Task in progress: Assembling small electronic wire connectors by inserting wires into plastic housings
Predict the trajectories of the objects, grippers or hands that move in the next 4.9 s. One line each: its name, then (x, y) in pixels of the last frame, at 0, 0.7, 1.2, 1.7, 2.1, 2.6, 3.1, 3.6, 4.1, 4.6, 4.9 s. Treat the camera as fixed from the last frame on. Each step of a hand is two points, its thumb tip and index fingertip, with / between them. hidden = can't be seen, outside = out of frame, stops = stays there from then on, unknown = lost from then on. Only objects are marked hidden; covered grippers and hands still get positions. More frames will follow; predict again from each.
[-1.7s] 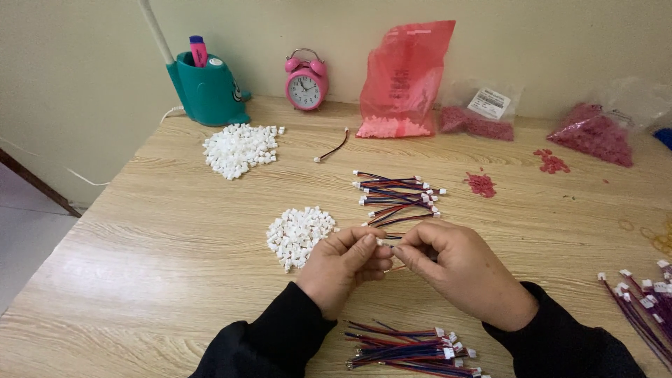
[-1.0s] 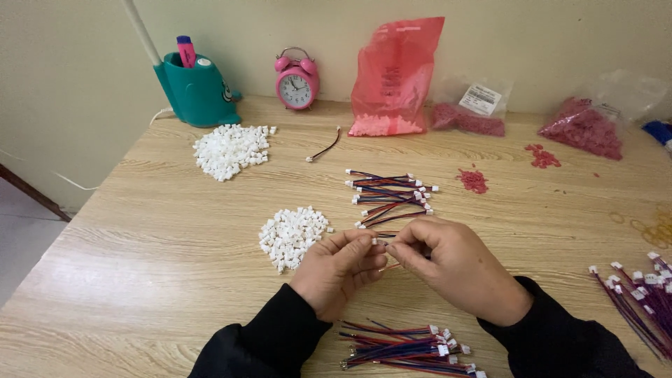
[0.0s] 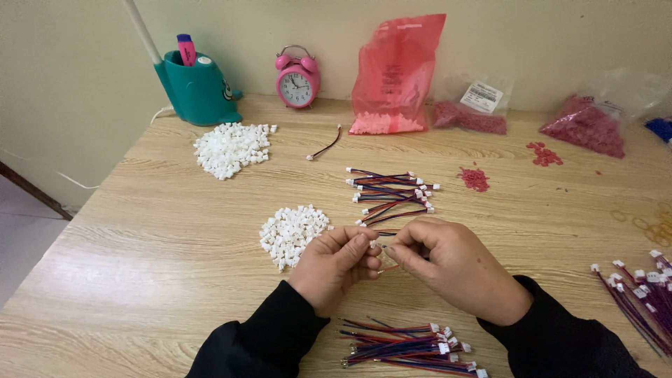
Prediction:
red and blue wire lead: (392, 253) (393, 253) (390, 253) (381, 244) (380, 240) (387, 240) (388, 241) (389, 232) (410, 238) stops
red and blue wire lead: hidden hidden hidden hidden hidden hidden hidden hidden (392, 325) (397, 324) (408, 291)
left hand: (366, 238)/(375, 238) (371, 244)/(377, 239) (376, 247)/(381, 245) (365, 237)/(369, 233) (363, 237)/(368, 231) (367, 239)/(370, 234) (368, 241)/(372, 236) (369, 232)/(372, 224) (371, 240)/(373, 222) (390, 264)/(396, 248) (398, 268)/(397, 247)
right hand: (391, 250)/(400, 259) (391, 252)/(401, 258) (389, 253)/(397, 262) (384, 254)/(379, 249) (382, 258)/(373, 254) (395, 246)/(397, 251) (393, 246)/(398, 250) (388, 234)/(395, 232) (422, 313)/(420, 312) (428, 324)/(430, 311) (436, 301)/(439, 294)

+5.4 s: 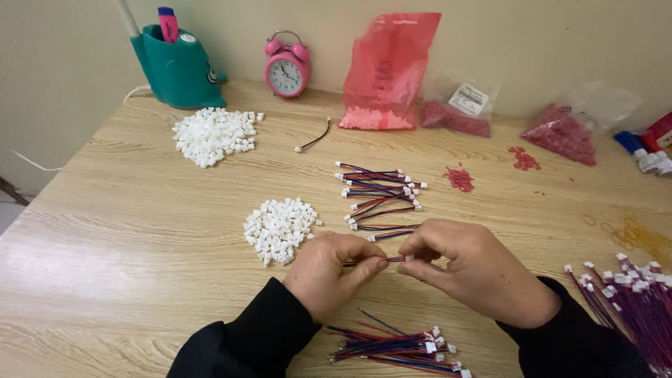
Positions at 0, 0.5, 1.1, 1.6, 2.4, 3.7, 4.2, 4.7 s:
red and blue wire lead: (397, 234) (397, 234) hidden hidden hidden (371, 190) (390, 189) (390, 189)
small white connector housing: (372, 238) (372, 238) (372, 238) (372, 238) (372, 238) (358, 193) stops
red and blue wire lead: (386, 260) (380, 249) (377, 237) (380, 227) (381, 255) (375, 196) (380, 238) (377, 237)
small white connector housing: hidden hidden hidden hidden hidden (343, 223) (349, 223) (356, 228)
left hand: (385, 261)/(385, 266) (363, 248)/(364, 257) (366, 240)/(365, 230) (366, 237)/(366, 237) (301, 216)/(302, 203) (339, 219)/(343, 220) (342, 222)/(347, 217) (348, 227)/(353, 222)
right hand: (402, 268)/(406, 260) (390, 255)/(388, 236) (387, 239)/(385, 244) (384, 235)/(378, 225) (380, 247)/(377, 252) (373, 195)/(377, 201) (377, 236)/(382, 243) (375, 234)/(384, 245)

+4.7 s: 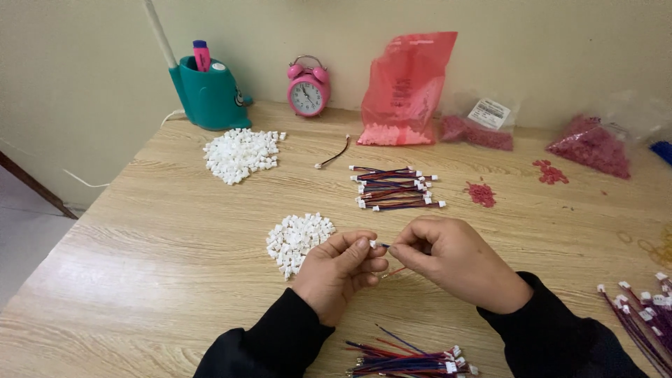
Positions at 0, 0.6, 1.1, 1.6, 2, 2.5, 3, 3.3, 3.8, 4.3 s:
red and blue wire lead: (395, 253) (396, 254) (392, 253) (394, 252) (382, 242) (385, 243) (386, 243) (388, 244) (383, 240) (407, 220)
small white connector housing: (374, 244) (374, 245) (372, 245) (375, 246) (365, 237) (369, 242) (370, 243) (372, 244) (372, 240) (380, 219)
left hand: (366, 243)/(371, 237) (366, 243)/(372, 239) (366, 243)/(371, 239) (368, 244)/(373, 241) (358, 233)/(362, 233) (364, 240)/(360, 227) (364, 241)/(361, 229) (367, 242)/(362, 229) (364, 238)/(360, 228) (361, 235)/(358, 221)
right hand: (393, 250)/(402, 261) (394, 251)/(405, 260) (391, 251)/(399, 258) (387, 250)/(398, 259) (383, 253)/(382, 261) (390, 249)/(397, 257) (391, 250)/(399, 256) (389, 249)/(399, 255) (383, 246)/(388, 250) (400, 227)/(403, 215)

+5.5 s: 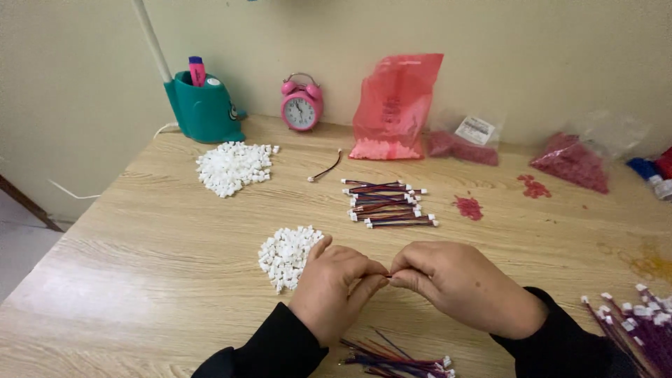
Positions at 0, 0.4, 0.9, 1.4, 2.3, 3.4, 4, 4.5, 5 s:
red and blue wire lead: (388, 276) (393, 255) (387, 255) (380, 259) (381, 251) (381, 270) stops
left hand: (386, 279)/(383, 278) (356, 260)/(356, 269) (365, 259)/(367, 251) (367, 260)/(367, 263) (367, 257)/(366, 259) (359, 257)/(361, 258) (358, 253)/(362, 260) stops
right hand: (392, 279)/(397, 279) (425, 256)/(424, 239) (391, 250)/(398, 266) (382, 264)/(383, 264) (386, 253)/(387, 262) (379, 265)/(383, 275) stops

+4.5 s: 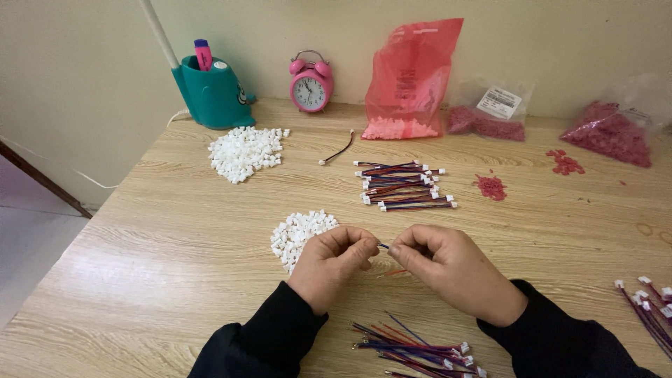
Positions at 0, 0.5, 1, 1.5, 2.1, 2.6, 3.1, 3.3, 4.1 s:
left hand: (374, 242)/(374, 249) (373, 241)/(378, 247) (373, 240)/(379, 246) (373, 236)/(375, 245) (376, 242)/(376, 245) (371, 239)/(372, 249) (378, 244)/(372, 254) (329, 201)/(326, 187) (346, 256)/(346, 238)

